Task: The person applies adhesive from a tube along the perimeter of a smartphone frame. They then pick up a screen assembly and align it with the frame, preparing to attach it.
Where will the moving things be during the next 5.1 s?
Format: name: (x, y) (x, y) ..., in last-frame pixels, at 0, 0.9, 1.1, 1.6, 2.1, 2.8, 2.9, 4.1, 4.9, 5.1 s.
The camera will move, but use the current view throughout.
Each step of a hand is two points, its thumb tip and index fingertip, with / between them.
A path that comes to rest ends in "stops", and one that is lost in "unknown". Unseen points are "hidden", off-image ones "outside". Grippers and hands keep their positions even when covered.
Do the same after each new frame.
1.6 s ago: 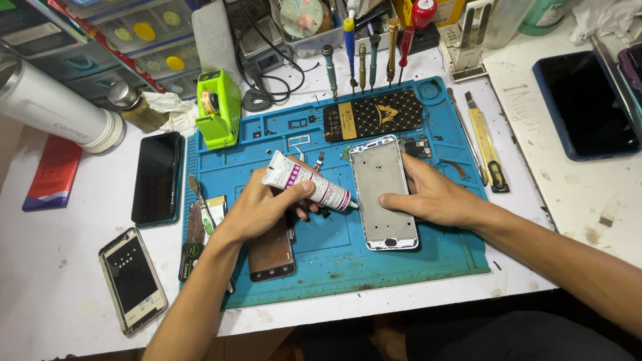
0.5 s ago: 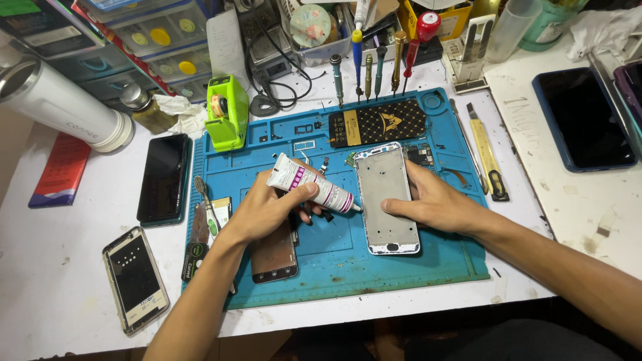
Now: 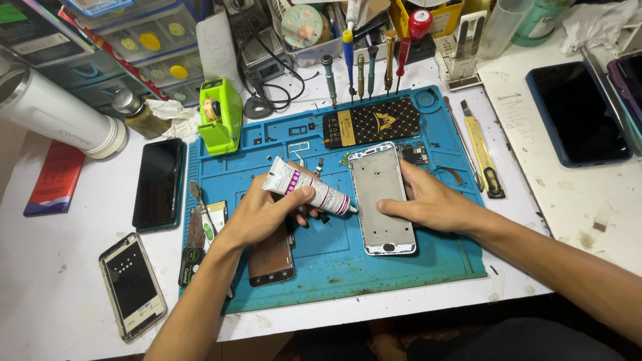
left hand: (313, 191)/(321, 187) (310, 188)/(320, 182) (310, 187)/(319, 181) (311, 187)/(320, 181) (310, 187)/(317, 181) (309, 185)/(317, 179) (310, 187)/(318, 180) (307, 184)/(315, 177) stops

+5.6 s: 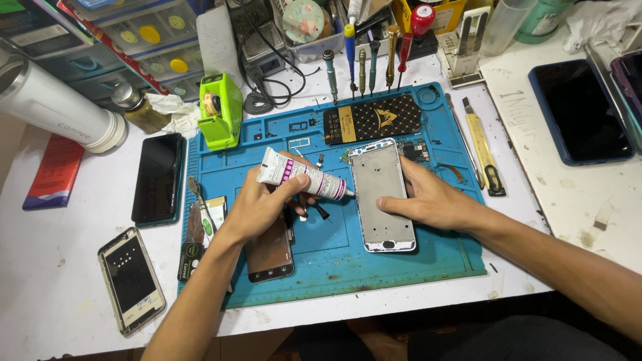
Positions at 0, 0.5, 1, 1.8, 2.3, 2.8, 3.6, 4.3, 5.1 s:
white and purple adhesive tube: (303, 175) (290, 173) (313, 198) (315, 204) (317, 206) (315, 204) (314, 200) stops
white smartphone frame with grey plate: (382, 196) (379, 197) (384, 183) stops
left hand: (307, 177)/(315, 169) (288, 170)/(302, 162) (315, 202)/(325, 192) (321, 208)/(329, 197) (322, 212)/(329, 199) (320, 210)/(328, 197) (318, 205)/(327, 193) stops
right hand: (381, 201)/(368, 172) (379, 222)/(364, 172) (384, 209)/(376, 146) stops

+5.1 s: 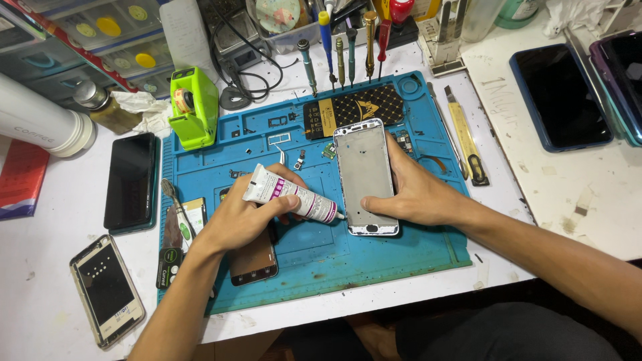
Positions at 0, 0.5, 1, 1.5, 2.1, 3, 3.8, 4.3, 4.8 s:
left hand: (296, 200)/(305, 186) (296, 200)/(304, 185) (296, 199)/(304, 185) (295, 199)/(304, 185) (296, 200)/(304, 188) (293, 200)/(301, 185) (291, 198)/(300, 184) (293, 196)/(301, 182) (287, 188)/(296, 174)

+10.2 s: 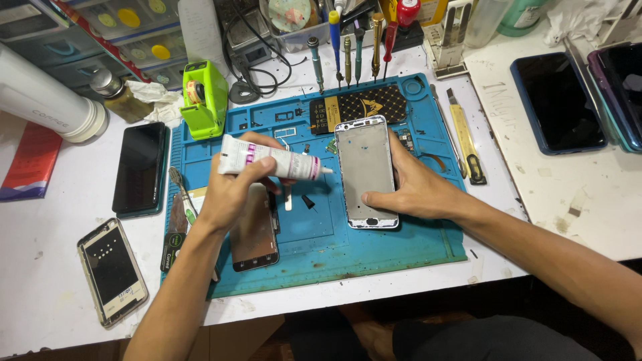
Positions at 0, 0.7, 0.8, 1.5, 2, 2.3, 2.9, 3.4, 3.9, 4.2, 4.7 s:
white and purple adhesive tube: (272, 161) (291, 246) (300, 242) (288, 236) (295, 239) (295, 240) (295, 239) (293, 240) (298, 236) stops
white smartphone frame with grey plate: (366, 172) (366, 155) (364, 156) (363, 156) (365, 157) (366, 157) (362, 154) (364, 157) stops
left hand: (281, 163)/(289, 151) (298, 248)/(294, 231) (308, 247)/(302, 228) (292, 233)/(289, 225) (298, 235)/(297, 226) (298, 237)/(297, 226) (298, 238)/(297, 227) (298, 236)/(299, 225) (304, 235)/(300, 224) stops
right hand: (369, 196)/(361, 133) (362, 183)/(364, 124) (361, 185)/(363, 120) (363, 180)/(368, 116) (363, 178)/(365, 114) (363, 179)/(366, 118) (364, 163)/(364, 119) (366, 162)/(370, 117) stops

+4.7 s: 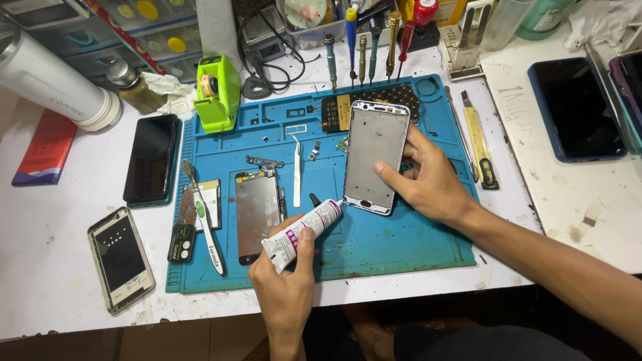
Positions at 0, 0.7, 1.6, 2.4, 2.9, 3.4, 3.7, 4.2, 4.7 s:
white and purple adhesive tube: (302, 234) (304, 235) (302, 233) (313, 246) (345, 244) stops
left hand: (309, 233)/(304, 221) (312, 235)/(307, 224) (313, 232)/(305, 219) (318, 246)/(314, 231) (351, 251)/(341, 226) (355, 250)/(344, 224) (356, 248)/(346, 222) (354, 246)/(345, 223) (353, 241)/(348, 225)
right hand: (376, 165)/(379, 122) (375, 164)/(378, 122) (375, 165)/(379, 116) (371, 186)/(366, 129) (371, 185)/(369, 127) (371, 186)/(368, 127) (372, 185)/(370, 127) (373, 184)/(368, 131) (374, 184)/(372, 133)

